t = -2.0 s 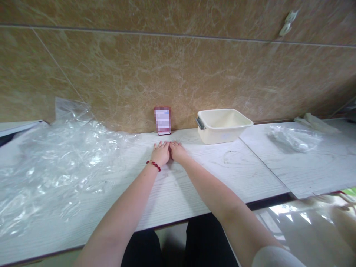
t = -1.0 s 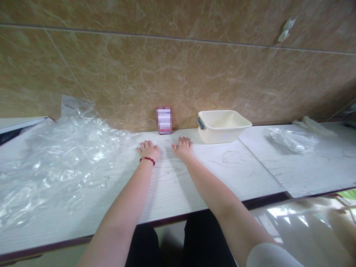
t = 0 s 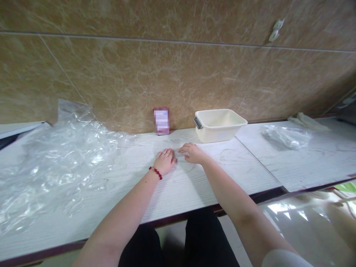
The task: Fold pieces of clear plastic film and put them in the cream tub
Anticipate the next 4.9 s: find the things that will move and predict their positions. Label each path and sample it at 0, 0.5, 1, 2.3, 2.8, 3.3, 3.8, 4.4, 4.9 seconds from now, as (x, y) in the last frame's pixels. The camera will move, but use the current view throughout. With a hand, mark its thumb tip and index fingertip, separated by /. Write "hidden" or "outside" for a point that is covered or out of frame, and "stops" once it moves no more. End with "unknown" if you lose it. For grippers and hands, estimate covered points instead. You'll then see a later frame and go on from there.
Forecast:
right hand: (187, 156)/(179, 152) (184, 155)/(180, 151) (185, 154)/(178, 150) (179, 151)/(177, 150) stops

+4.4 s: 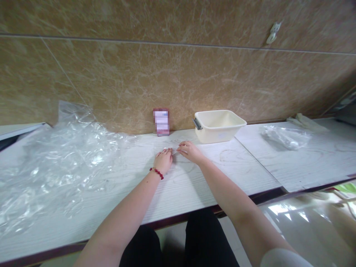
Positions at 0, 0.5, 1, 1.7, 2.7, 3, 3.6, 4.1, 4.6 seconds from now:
left hand: (171, 156)/(173, 149) (171, 154)/(173, 149) (162, 144)/(169, 141) (164, 151)/(169, 149) (159, 147)/(164, 143) (160, 148)/(164, 143) (162, 154)/(163, 139) (162, 155)/(165, 142) (163, 154)/(167, 146)
right hand: (179, 151)/(177, 151) (179, 150)/(176, 147) (187, 140)/(183, 138) (181, 151)/(179, 150) (178, 154)/(181, 154) (180, 151)/(182, 146) (181, 146)/(178, 152) (181, 146)/(177, 151) (179, 152)/(177, 152)

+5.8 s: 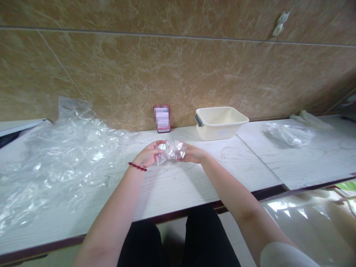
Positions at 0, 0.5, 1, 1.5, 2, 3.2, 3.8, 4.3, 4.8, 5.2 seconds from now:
clear plastic film piece: (171, 151) (171, 151) (172, 153) (172, 152) (170, 150) (175, 156) (175, 153) (189, 134) (218, 110) (216, 121)
left hand: (164, 152)/(165, 142) (163, 154)/(165, 142) (163, 154)/(165, 145) (162, 150)/(165, 145) (166, 152)/(165, 143) (170, 162)/(176, 153) (172, 157)/(171, 140) (171, 149)/(169, 139) (171, 148)/(171, 142) (170, 147)/(172, 142)
right hand: (179, 152)/(177, 146) (180, 153)/(179, 142) (181, 152)/(179, 146) (181, 147)/(177, 145) (179, 147)/(180, 145) (182, 144)/(181, 140) (179, 149)/(178, 150) (193, 131)/(194, 131) (220, 109)/(221, 108) (220, 121)/(222, 119)

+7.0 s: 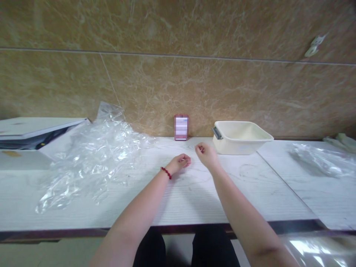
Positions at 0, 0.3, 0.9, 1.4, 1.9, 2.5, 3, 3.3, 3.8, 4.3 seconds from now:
clear plastic film piece: hidden hidden hidden hidden hidden (118, 157) (115, 159) (101, 147) (122, 139) (160, 145)
left hand: (191, 160)/(190, 160) (170, 151)/(171, 148) (119, 159)/(117, 152) (124, 158)/(124, 153) (121, 155)/(117, 150) (121, 158)/(118, 154) (116, 147)/(114, 147) (102, 124)/(94, 118) (130, 109)/(125, 109) (160, 114)/(157, 116)
right hand: (197, 148)/(196, 150) (188, 158)/(187, 159) (190, 156)/(189, 158) (190, 156)/(189, 159) (190, 156)/(189, 158) (190, 157)/(189, 159) (190, 157)/(189, 159) (190, 157)/(189, 159) (183, 158)/(185, 150) (170, 161)/(184, 142)

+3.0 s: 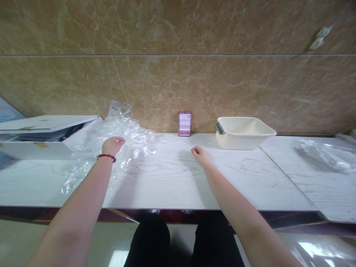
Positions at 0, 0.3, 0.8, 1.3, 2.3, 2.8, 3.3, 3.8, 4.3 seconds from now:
clear plastic film piece: (125, 151) (113, 140) (131, 131) (164, 135) (187, 143) (187, 126) (187, 140) (183, 164) (183, 164)
left hand: (125, 140)/(124, 141) (114, 119)/(107, 114) (138, 104)/(134, 105) (163, 108)/(161, 110) (181, 127)/(181, 127) (178, 113)/(178, 111) (178, 137)/(178, 136) (179, 177)/(180, 178) (182, 162)/(186, 158)
right hand: (193, 150)/(192, 152) (193, 150)/(192, 152) (185, 150)/(187, 143) (173, 152)/(186, 134) (202, 130)/(197, 120) (199, 113)/(197, 113) (198, 138)/(194, 136) (197, 176)/(192, 172) (190, 159)/(184, 155)

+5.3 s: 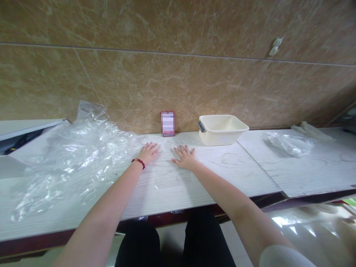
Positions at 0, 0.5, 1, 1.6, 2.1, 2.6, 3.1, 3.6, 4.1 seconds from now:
left hand: (157, 151)/(157, 145) (149, 153)/(143, 152) (150, 149)/(149, 148) (162, 151)/(157, 145) (158, 159)/(154, 154) (157, 158)/(156, 155) (156, 155)/(159, 152) (157, 158)/(159, 154) (157, 157)/(158, 150)
right hand: (172, 159)/(175, 148) (169, 155)/(168, 151) (163, 160)/(160, 158) (162, 157)/(161, 145) (164, 154)/(161, 153) (169, 156)/(164, 157) (168, 155)/(163, 156) (169, 154)/(165, 153) (170, 153)/(166, 152)

